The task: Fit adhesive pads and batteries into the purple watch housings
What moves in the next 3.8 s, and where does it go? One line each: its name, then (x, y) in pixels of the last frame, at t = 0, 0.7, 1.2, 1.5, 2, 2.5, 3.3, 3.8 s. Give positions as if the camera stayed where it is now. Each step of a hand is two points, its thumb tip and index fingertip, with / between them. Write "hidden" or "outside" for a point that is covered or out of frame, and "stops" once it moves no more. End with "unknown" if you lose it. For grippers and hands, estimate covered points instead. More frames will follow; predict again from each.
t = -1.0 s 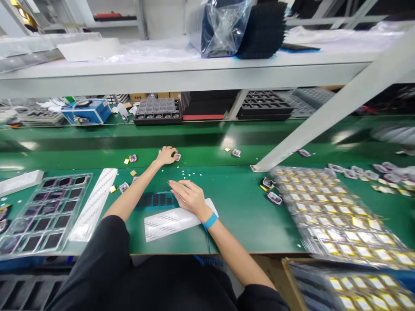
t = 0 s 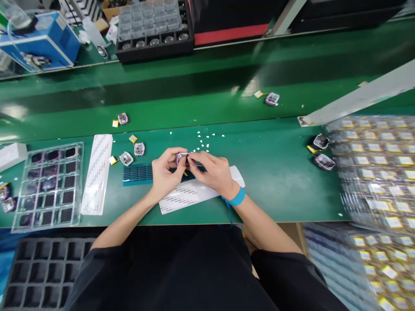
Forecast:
purple watch housing with battery: (182, 159) (182, 161) (183, 160) (183, 159) (182, 158) (183, 159) (185, 167) (184, 200)
metal tweezers: hidden (198, 165) (198, 165) (198, 166) (198, 169) (197, 171) (213, 155) (220, 178)
left hand: (188, 156)/(185, 152) (189, 159)/(189, 158) (188, 159)/(185, 155) (187, 159)/(182, 152) (188, 158)/(180, 154) (189, 159)/(184, 157) (192, 166)/(186, 160) (183, 200)/(188, 198)
right hand: (193, 160)/(187, 160) (200, 156)/(186, 153) (201, 156)/(187, 148) (199, 156)/(188, 153) (202, 157)/(188, 156) (198, 159)/(187, 156) (189, 160)/(189, 163) (213, 175)/(214, 194)

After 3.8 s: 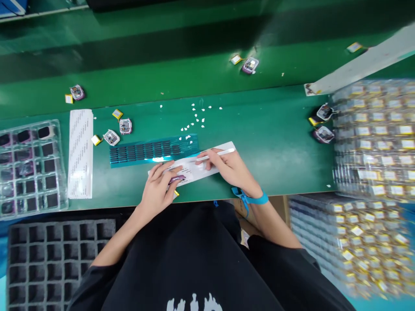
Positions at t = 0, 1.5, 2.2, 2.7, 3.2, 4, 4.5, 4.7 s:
purple watch housing with battery: (176, 179) (184, 203) (179, 202) (183, 196) (172, 161) (172, 154) (173, 154) (175, 155)
metal tweezers: (215, 155) (227, 175) (221, 177) (223, 180) (210, 145) (196, 145) (198, 144) (201, 140)
left hand: (176, 180)/(181, 177) (197, 197)/(199, 174) (193, 197)/(196, 175) (192, 194)/(196, 174) (169, 161)/(176, 157) (172, 159)/(180, 155) (173, 159)/(180, 157) (174, 161)/(181, 159)
right hand: (207, 151)/(208, 172) (216, 170)/(197, 180) (210, 172)/(193, 183) (210, 175)/(194, 182) (198, 147)/(186, 146) (190, 152)/(174, 152) (188, 145)/(180, 145) (196, 138)/(182, 138)

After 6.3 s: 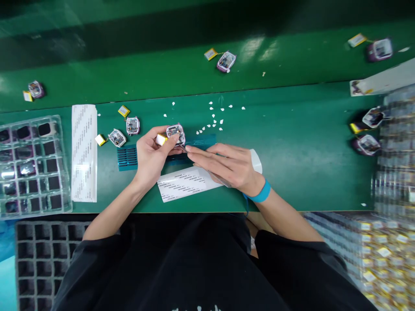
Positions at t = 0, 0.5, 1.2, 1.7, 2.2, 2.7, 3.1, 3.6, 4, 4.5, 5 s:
purple watch housing with battery: (175, 135) (172, 132) (153, 101) (135, 72) stops
purple watch housing with battery: (226, 61) (226, 61) (226, 61) (221, 52) (227, 156) (200, 152) (194, 149) (199, 155) stops
metal tweezers: (205, 166) (208, 162) (227, 149) (254, 139) (223, 159) (218, 154) (214, 151) (213, 159) (216, 157) (212, 157) (206, 163)
left hand: (182, 134)/(174, 132) (178, 132)/(172, 123) (155, 67)/(157, 64) (202, 64)/(199, 59) (206, 150)/(195, 141) (196, 150)/(198, 143) (194, 148)/(192, 143) (202, 157)/(204, 148) (203, 158)/(203, 148) (201, 156)/(197, 144) (198, 155)/(194, 148)
right hand: (201, 161)/(185, 158) (203, 157)/(188, 151) (217, 142)/(214, 134) (245, 135)/(236, 117) (206, 155)/(205, 143) (204, 151)/(202, 147) (207, 148)/(199, 146) (213, 145)/(199, 144) (210, 147)/(202, 143) (216, 146)/(198, 143) (209, 150)/(197, 142)

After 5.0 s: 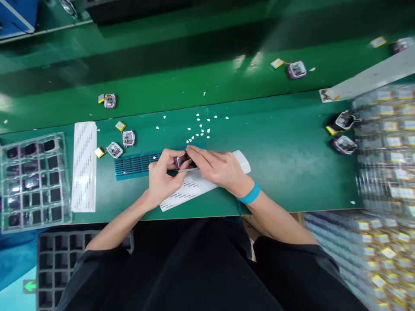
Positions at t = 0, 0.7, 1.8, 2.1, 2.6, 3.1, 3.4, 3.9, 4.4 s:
purple watch housing with battery: (184, 161) (181, 164) (181, 192) (181, 199) (180, 196) (183, 180) (182, 179) (181, 179) (171, 174)
metal tweezers: (195, 169) (200, 165) (229, 152) (217, 175) (218, 178) (219, 171) (218, 169) (215, 169) (223, 167)
left hand: (187, 163)/(183, 156) (186, 157)/(179, 158) (185, 189)/(189, 187) (181, 199)/(188, 201) (179, 196)/(189, 197) (187, 182)/(193, 166) (189, 185)/(193, 166) (188, 189)/(192, 167) (175, 174)/(181, 162)
right hand: (197, 157)/(186, 150) (198, 155)/(186, 155) (215, 142)/(201, 164) (203, 174)/(200, 183) (209, 177)/(202, 184) (206, 167)/(196, 175) (204, 166)/(193, 174) (201, 166)/(190, 177) (206, 164)/(195, 162)

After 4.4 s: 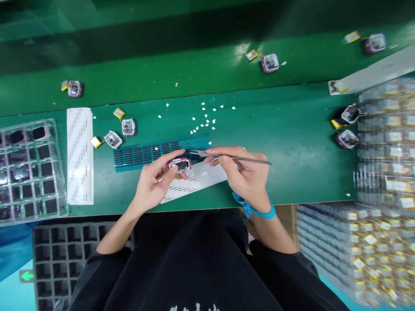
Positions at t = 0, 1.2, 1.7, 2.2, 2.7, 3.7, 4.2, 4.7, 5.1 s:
purple watch housing with battery: (180, 164) (166, 124) (163, 124) (161, 131) (165, 135) (158, 125) (127, 85) stops
purple watch housing with battery: (270, 63) (270, 63) (270, 63) (270, 63) (270, 63) (270, 63) (270, 63) (247, 85) hidden
metal tweezers: (233, 158) (211, 145) (211, 149) (199, 162) (196, 163) (205, 156) (224, 127) hidden hidden
left hand: (180, 166)/(185, 153) (168, 127)/(170, 126) (164, 130)/(164, 133) (167, 131)/(159, 135) (172, 135)/(164, 139) (163, 130)/(154, 120) (205, 66)/(198, 51) (229, 60)/(220, 51) (226, 108)/(219, 106)
right hand: (215, 155)/(203, 152) (199, 139)/(187, 131) (199, 148)/(189, 145) (187, 158)/(178, 158) (187, 158)/(179, 156) (195, 152)/(185, 143) (217, 122)/(203, 110) (228, 126)/(209, 113) (226, 124)/(213, 112)

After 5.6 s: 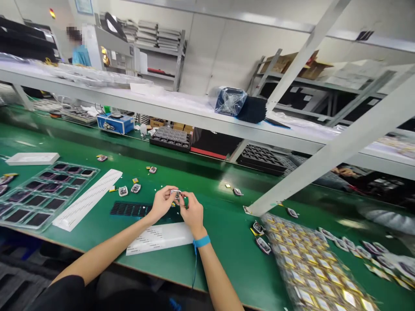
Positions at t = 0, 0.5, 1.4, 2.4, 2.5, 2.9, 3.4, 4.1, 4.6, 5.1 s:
purple watch housing with battery: (177, 194) (174, 195) (180, 202) (182, 202) (182, 202) (182, 202) (182, 204) (177, 208) (172, 213) (155, 225)
metal tweezers: hidden (181, 208) (196, 213) (190, 220) (190, 220) (192, 215) (189, 219) (193, 215) (196, 212) (180, 215)
left hand: (180, 192)/(178, 191) (178, 196)/(178, 194) (186, 205)/(186, 204) (183, 207)/(182, 206) (183, 206)/(182, 206) (182, 203)/(180, 203) (182, 205)/(181, 204) (185, 205)/(180, 201) (180, 208)/(177, 205) (160, 234)/(160, 233)
right hand: (180, 197)/(179, 195) (180, 199)/(176, 196) (188, 203)/(184, 203) (190, 208)/(182, 203) (190, 208)/(182, 203) (184, 205)/(183, 197) (188, 207)/(182, 204) (182, 200)/(183, 205) (192, 198)/(183, 209) (175, 211)/(173, 219)

